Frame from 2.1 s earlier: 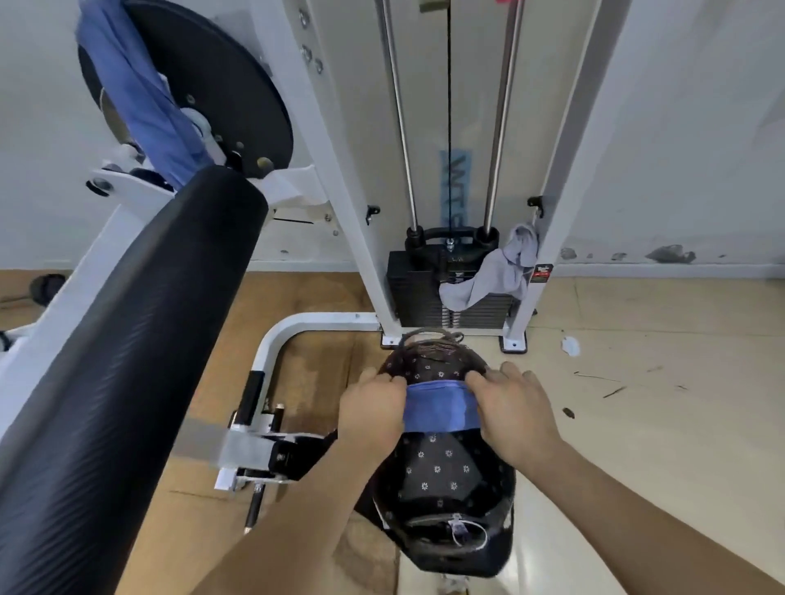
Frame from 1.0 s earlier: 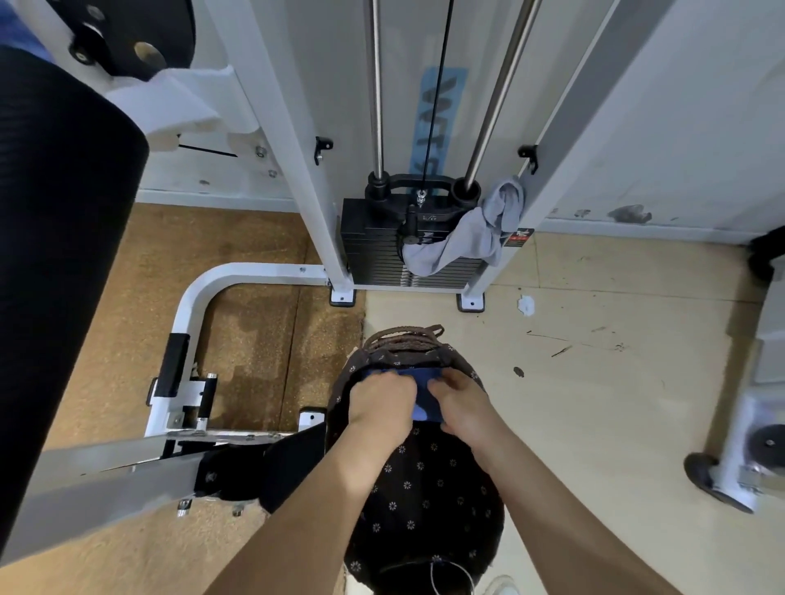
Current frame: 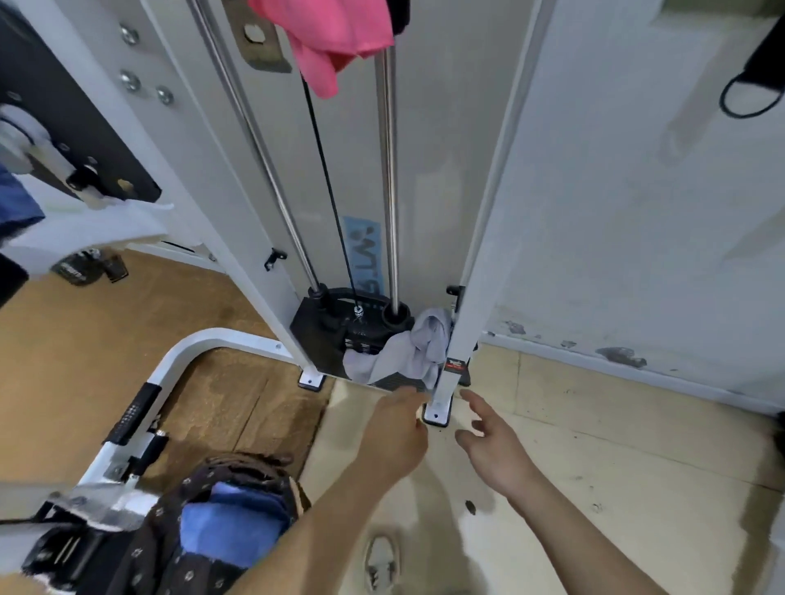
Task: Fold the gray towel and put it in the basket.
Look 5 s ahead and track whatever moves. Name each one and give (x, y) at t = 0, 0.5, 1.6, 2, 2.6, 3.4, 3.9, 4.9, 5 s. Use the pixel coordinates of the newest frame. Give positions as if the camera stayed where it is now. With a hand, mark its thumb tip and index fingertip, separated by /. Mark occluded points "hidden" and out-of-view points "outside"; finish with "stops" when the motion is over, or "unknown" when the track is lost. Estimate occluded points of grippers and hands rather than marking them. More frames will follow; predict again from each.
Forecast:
gray towel: (405, 353) (423, 342) outside hidden hidden hidden hidden outside outside
left hand: (405, 423)/(424, 400) (426, 340)/(426, 331) unknown
right hand: (462, 431)/(457, 385) (458, 359)/(449, 321) outside unknown

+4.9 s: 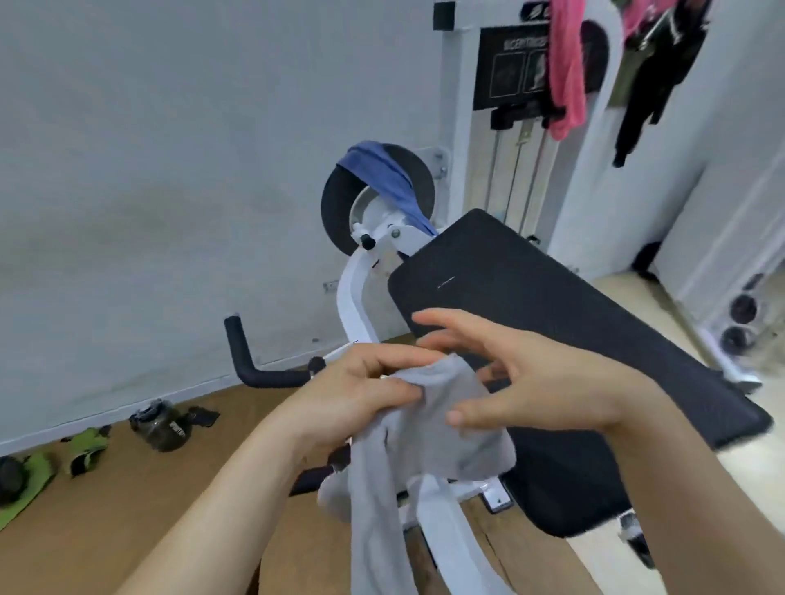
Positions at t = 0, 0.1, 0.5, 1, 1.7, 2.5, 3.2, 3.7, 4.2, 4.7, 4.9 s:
gray towel: (411, 448) (393, 441) (498, 393) (540, 362) (532, 333) (545, 347) (494, 326) (479, 289) (478, 290) (482, 285) (497, 293)
left hand: (420, 395)/(458, 363) (430, 378)/(461, 355) (421, 377)/(412, 380) (478, 229)/(477, 234) (597, 493)/(577, 477) (601, 471)/(608, 478) (419, 288)/(414, 280) (410, 273)/(404, 272) (397, 267)/(402, 261) (445, 284)/(440, 263) (452, 296)/(435, 252)
right hand: (443, 418)/(409, 325) (415, 387)/(403, 311) (624, 301)/(614, 323) (621, 367)/(612, 382) (716, 389)/(709, 376) (764, 389)/(734, 362) (481, 232)/(475, 222) (498, 210)/(494, 213) (487, 206)/(485, 213) (469, 223)/(468, 210) (471, 259)/(477, 239)

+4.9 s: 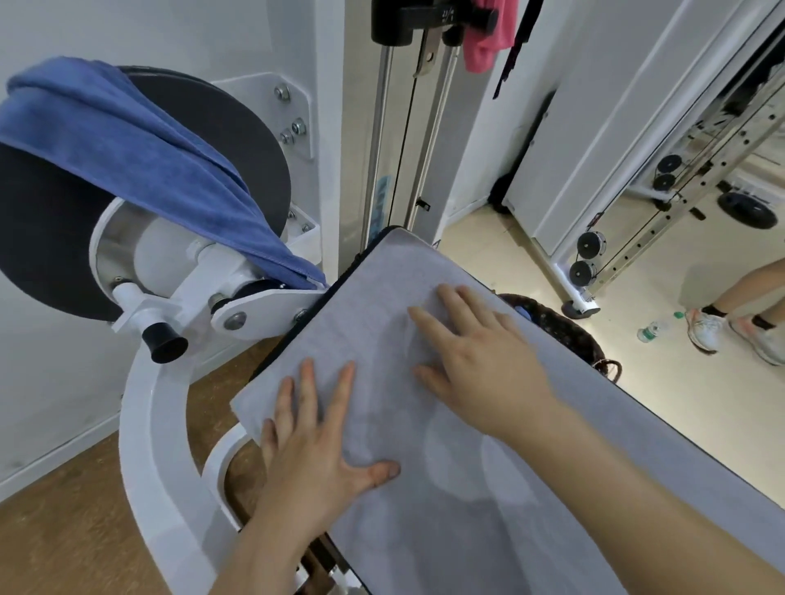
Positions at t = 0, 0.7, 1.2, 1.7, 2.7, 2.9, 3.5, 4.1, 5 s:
gray towel: (503, 460) (584, 576) outside outside (492, 509) (441, 468) (412, 396) (408, 413) outside
left hand: (401, 459)/(340, 358) outside outside outside (302, 558)/(310, 547) (245, 481)/(250, 467) (246, 411)/(245, 407) (202, 407)/(190, 397) (266, 383)/(271, 368)
right hand: (420, 365)/(419, 310) outside outside outside (615, 320)/(577, 323) (489, 243)/(468, 245) (404, 239)/(394, 244) (438, 226)/(430, 215) outside

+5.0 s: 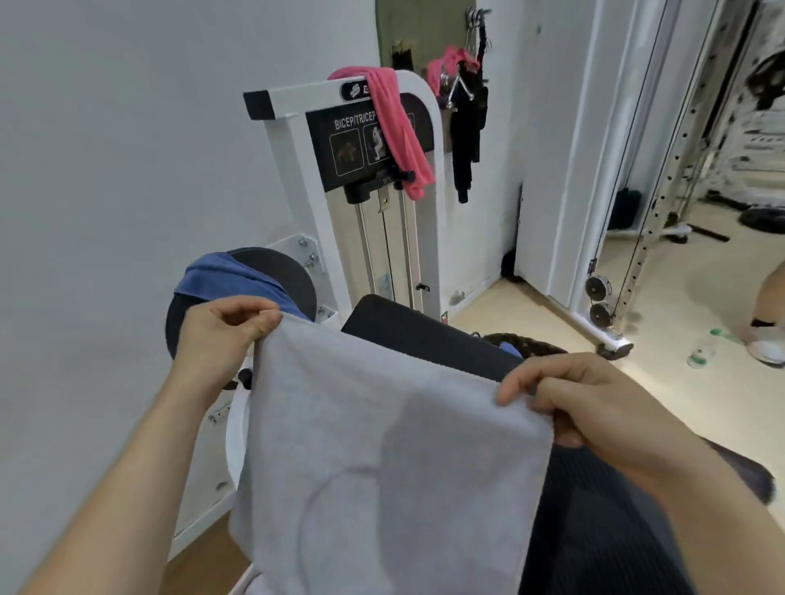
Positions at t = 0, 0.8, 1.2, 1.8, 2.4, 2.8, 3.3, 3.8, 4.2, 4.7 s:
gray towel: (392, 472) (450, 432) (453, 429) (458, 415) (457, 422) (457, 426) (453, 436) (466, 394) (470, 396) (472, 397)
left hand: (276, 311)/(277, 306) (420, 313)/(423, 310) (417, 309)/(420, 307) (349, 410)/(357, 402) (340, 435)/(333, 434) (340, 457)/(352, 437) (329, 451)/(344, 450) (392, 324)/(391, 322) (401, 324)/(399, 322) (405, 322)/(401, 320)
right hand: (535, 397)/(500, 413) (556, 394)/(545, 401) (565, 378)/(549, 375) (471, 539)/(468, 524) (481, 575)/(476, 581) outside/(469, 578) (492, 550)/(476, 552) (550, 386)/(540, 378) (561, 372)/(561, 373) (559, 377)/(570, 377)

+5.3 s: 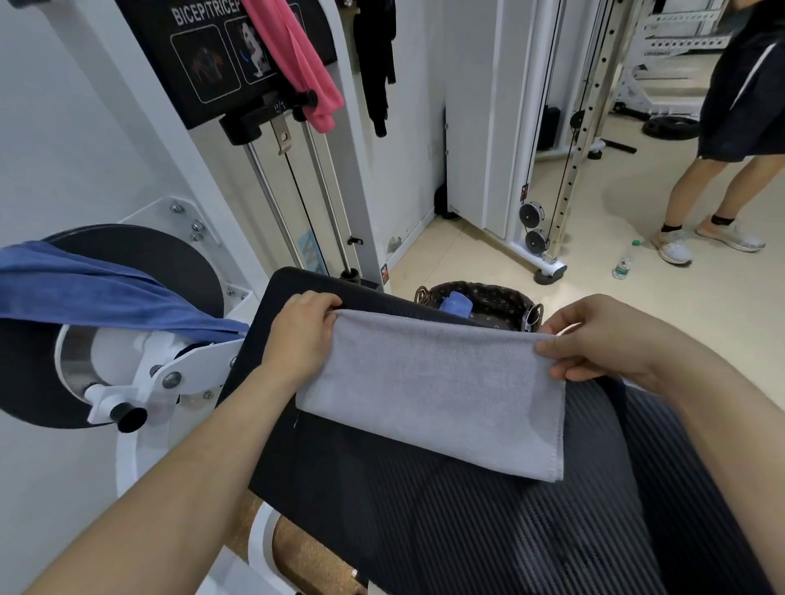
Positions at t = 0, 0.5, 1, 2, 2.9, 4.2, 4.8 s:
gray towel: (435, 390) (324, 324) (373, 423) (405, 457) (412, 437) (396, 536) (388, 490)
left hand: (333, 308)/(339, 298) (194, 401)/(194, 386) outside/(374, 525) (425, 543)/(362, 469) (327, 538)/(318, 530) outside (377, 426)/(371, 414)
right hand: (538, 353)/(541, 348) (405, 201)/(412, 224) (453, 329)/(440, 334) (391, 375)/(395, 313) (394, 578)/(357, 527) (379, 514)/(371, 461) (428, 434)/(424, 436)

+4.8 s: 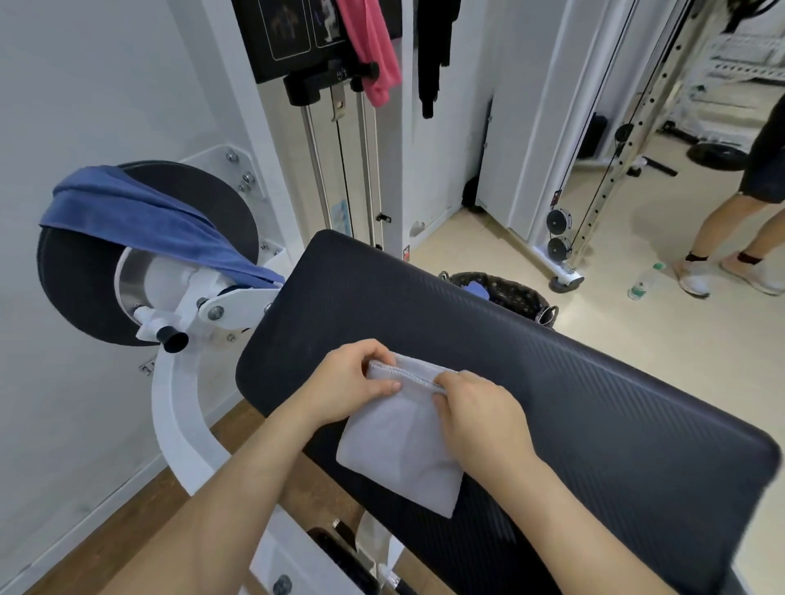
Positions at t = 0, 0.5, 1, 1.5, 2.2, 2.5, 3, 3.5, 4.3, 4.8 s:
gray towel: (402, 436) (404, 426) (415, 423) (418, 419) (413, 413) (421, 440) (482, 552) (480, 529) (481, 518) (490, 492)
left hand: (399, 381)/(396, 370) (395, 364)/(389, 359) (445, 429)/(422, 372) (438, 458)/(426, 375) (390, 464)/(406, 442) (407, 504)/(420, 473) outside/(466, 577) (441, 505)/(435, 477) (463, 561)/(459, 506) (451, 515)/(461, 482)
right hand: (445, 394)/(441, 396) (452, 378)/(451, 378) (451, 393)/(457, 388) (426, 463)/(446, 411) (433, 482)/(423, 434) (460, 529)/(440, 470) outside (531, 540)/(529, 518) (539, 569)/(528, 513) (523, 533)/(517, 483)

